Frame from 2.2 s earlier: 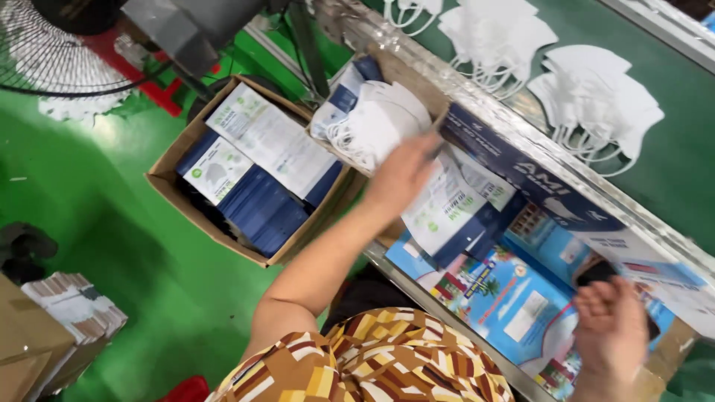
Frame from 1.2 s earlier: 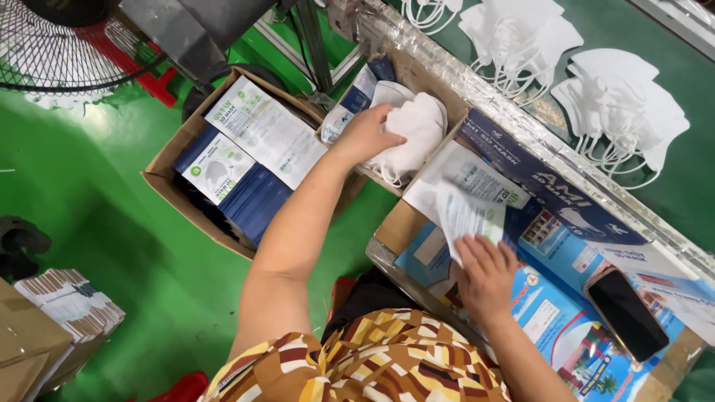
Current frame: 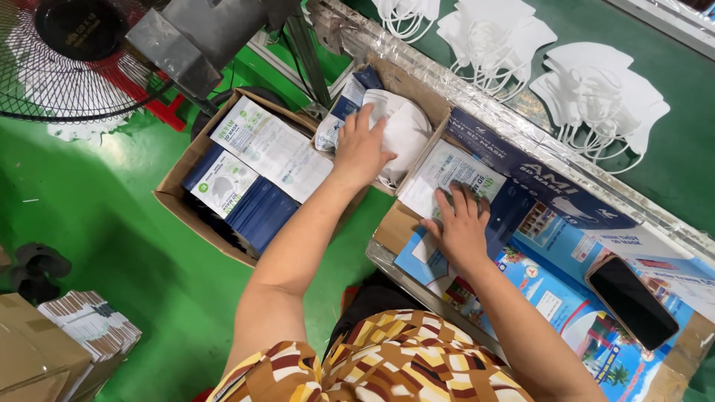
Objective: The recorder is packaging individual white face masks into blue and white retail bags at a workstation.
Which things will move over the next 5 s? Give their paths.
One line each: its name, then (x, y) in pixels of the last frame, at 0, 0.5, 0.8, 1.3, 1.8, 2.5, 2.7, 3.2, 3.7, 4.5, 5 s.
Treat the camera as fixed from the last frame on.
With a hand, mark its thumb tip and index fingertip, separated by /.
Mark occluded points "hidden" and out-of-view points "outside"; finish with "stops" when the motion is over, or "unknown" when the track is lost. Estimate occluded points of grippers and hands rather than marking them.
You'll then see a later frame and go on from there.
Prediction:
stack of white face masks: (400, 128) (395, 115) (502, 241) (522, 273) (524, 287) (531, 272) (505, 286) (529, 273) (526, 267) hidden hidden
blue and white mask bag: (464, 190) (469, 196) (469, 196) (469, 196) (469, 196) (451, 200) (470, 201) (503, 227) (498, 281) (505, 284) (625, 288)
left hand: (395, 160)/(385, 119) (376, 132)/(372, 115) (483, 243)/(508, 221) (497, 273)/(546, 242) (489, 280)/(534, 265) (471, 213)/(467, 202) (485, 228)/(477, 225) (504, 265)/(499, 262) (516, 247)/(505, 245) (531, 272)/(532, 266) (612, 221)/(624, 200)
right hand: (423, 222)/(439, 193) (436, 219)/(457, 187) (486, 257)/(492, 240) (488, 288)/(514, 267) (512, 303)/(515, 290) (530, 299)/(531, 281) (503, 291)/(512, 272) (517, 264)/(525, 265) (515, 285)/(506, 271) (523, 296)/(522, 284) (638, 335)/(638, 323)

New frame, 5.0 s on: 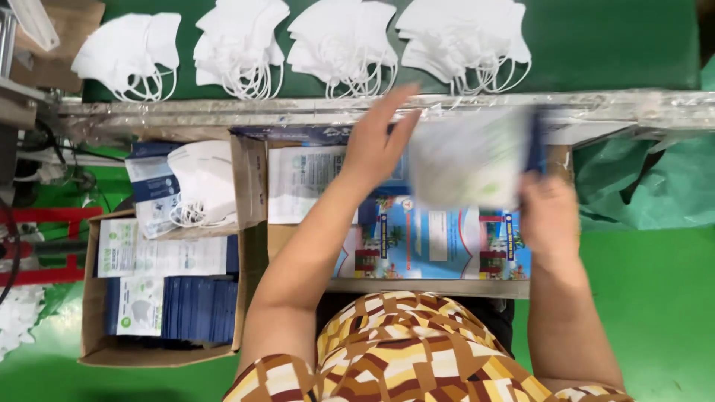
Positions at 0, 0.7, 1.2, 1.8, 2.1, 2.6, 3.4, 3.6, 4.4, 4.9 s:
stack of white face masks: (464, 40) (478, 109) (406, 205) (561, 221) (431, 186) (400, 216) (464, 219) hidden hidden hidden
stack of white face masks: (341, 45) (341, 45) (341, 45) (341, 45) (341, 45) (341, 45) (341, 45) (341, 45) (341, 45) (482, 28)
blue and white mask bag: (313, 184) (313, 184) (313, 184) (320, 184) (334, 178) (350, 183) (451, 246) (440, 224) (597, 90) outside
left hand: (418, 119)/(416, 93) (439, 127)/(447, 104) (395, 222)/(405, 168) (375, 199)/(366, 175) (379, 197)/(375, 187) (393, 207)/(390, 200) (403, 188)/(402, 185) (383, 178)/(381, 176) (431, 99)/(419, 60) (444, 56)/(453, 14)
right hand: (520, 181)/(515, 170) (530, 177)/(539, 136) (405, 222)/(418, 181) (479, 195)/(473, 179) (448, 198)/(455, 172) (410, 215)/(406, 206) (420, 233)/(414, 220) (409, 225)/(403, 211) (539, 171)/(529, 169) (501, 198)/(495, 177)

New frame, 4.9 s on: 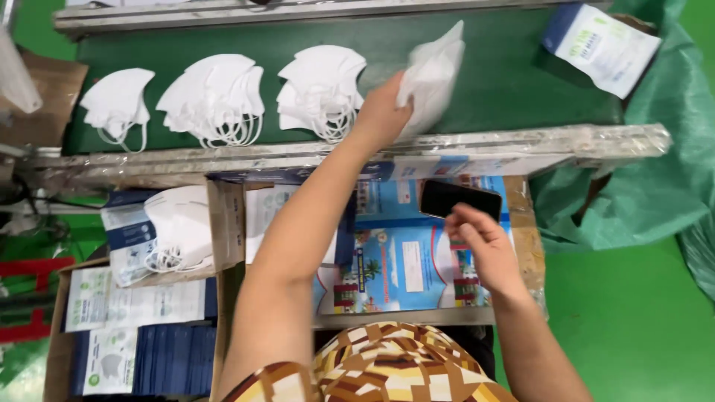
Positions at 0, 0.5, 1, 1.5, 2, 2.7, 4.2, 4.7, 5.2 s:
stack of white face masks: (431, 80) (386, 228) (409, 243) (385, 257) (365, 233) (372, 256) hidden hidden hidden
stack of white face masks: (321, 89) (321, 89) (321, 89) (321, 89) (321, 89) (321, 89) (365, 78) (418, 203) (401, 241)
blue and white mask bag: (279, 221) (279, 221) (301, 216) (311, 215) (327, 223) (349, 274) (549, 65) hidden hidden
left hand: (401, 104)/(405, 69) (365, 249)/(348, 197) (349, 227)/(338, 198) (343, 226)/(341, 217) (361, 241)/(360, 227) (358, 236)/(358, 233) (370, 98)/(368, 73) (375, 222)/(368, 172) (390, 255)/(407, 207)
right hand: (463, 227)/(456, 209) (398, 245)/(407, 211) (427, 245)/(422, 238) (397, 256)/(400, 245) (369, 232)/(366, 225) (370, 265)/(361, 252) (440, 223)/(431, 211) (432, 223)/(448, 198) (395, 256)/(409, 211)

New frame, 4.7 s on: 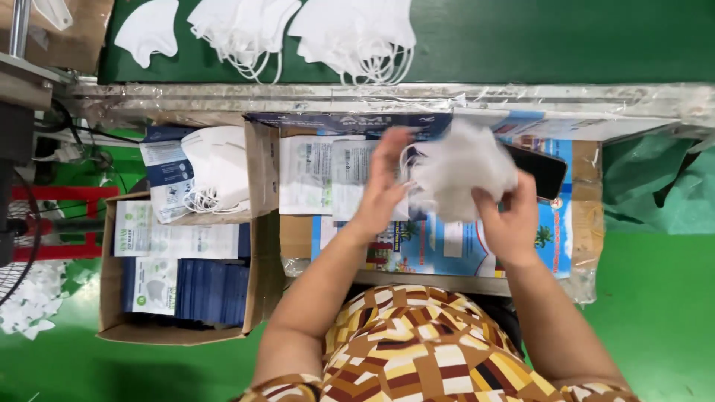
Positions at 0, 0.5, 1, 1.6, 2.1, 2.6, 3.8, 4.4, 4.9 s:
stack of white face masks: (460, 173) (436, 212) (512, 212) (435, 226) (444, 211) hidden hidden hidden hidden
stack of white face masks: (353, 33) (353, 33) (353, 33) (353, 33) (353, 33) (353, 33) (357, 34) (425, 193) (418, 202)
blue and white mask bag: (363, 179) (363, 179) (361, 181) (377, 182) (394, 223) (395, 251) outside stops
left hand: (414, 190)/(411, 135) (422, 225)/(448, 177) (409, 199)/(399, 172) (412, 194)/(404, 192) (421, 199)/(425, 196) (426, 215)/(424, 209) (397, 67)/(364, 22) (388, 207)/(377, 153) (411, 212)/(412, 166)
right hand: (473, 196)/(495, 170) (427, 227)/(448, 180) (496, 218)/(492, 205) (442, 235)/(440, 216) (433, 232)/(424, 220) (430, 222)/(436, 194) (477, 188)/(465, 173) (441, 199)/(447, 183) (411, 215)/(419, 181)

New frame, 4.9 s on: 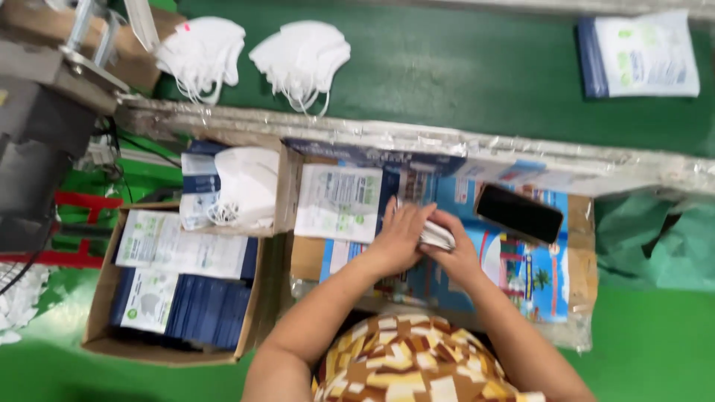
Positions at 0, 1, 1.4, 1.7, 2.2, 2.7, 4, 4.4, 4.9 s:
stack of white face masks: (433, 234) (436, 225) (413, 251) (455, 234) (437, 242) hidden hidden hidden hidden
stack of white face masks: (301, 58) (301, 58) (301, 58) (301, 58) (301, 58) (301, 58) (401, 69) (462, 194) (433, 237)
blue and white mask bag: (346, 203) (356, 201) (384, 216) (407, 218) (413, 269) (417, 270) (595, 93) stops
left hand: (423, 245)/(429, 202) (388, 217)/(389, 210) (402, 231)/(394, 232) (427, 249)/(419, 248) (420, 231)/(414, 228) (416, 230)/(408, 224) (402, 104)/(404, 71) (428, 215)/(438, 198) (411, 246)/(413, 224)
right hand: (422, 248)/(432, 217) (446, 249)/(436, 227) (421, 255)/(424, 236) (442, 238)/(445, 229) (433, 268)/(425, 254) (430, 263)/(429, 250) (471, 240)/(464, 224) (458, 224)/(474, 185) (433, 254)/(443, 224)

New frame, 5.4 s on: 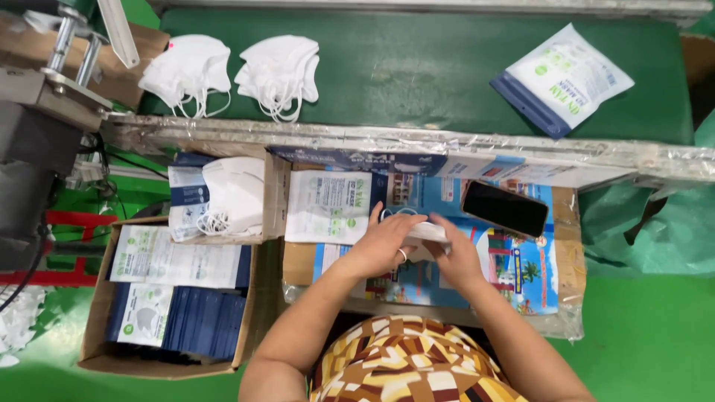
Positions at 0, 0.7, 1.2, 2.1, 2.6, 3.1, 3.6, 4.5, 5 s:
stack of white face masks: (425, 232) (423, 232) (438, 238) (430, 241) (406, 244) (431, 227) hidden hidden hidden
blue and white mask bag: (333, 207) (333, 207) (333, 207) (348, 197) (372, 208) (410, 230) (535, 285) (445, 231) hidden
left hand: (408, 251)/(422, 218) (409, 264)/(409, 200) (419, 257)/(438, 220) (378, 210)/(374, 201) (388, 221)/(393, 224) (414, 237)/(407, 239) (434, 233)/(431, 230) (391, 220)/(391, 217) (191, 186)/(165, 175)
right hand: (426, 245)/(435, 216) (431, 245)/(434, 223) (431, 244)/(427, 224) (436, 248)/(436, 224) (418, 245)/(421, 227) (419, 252)/(413, 246) (417, 272)/(416, 267) (434, 247)/(435, 242) (438, 229)/(430, 222)

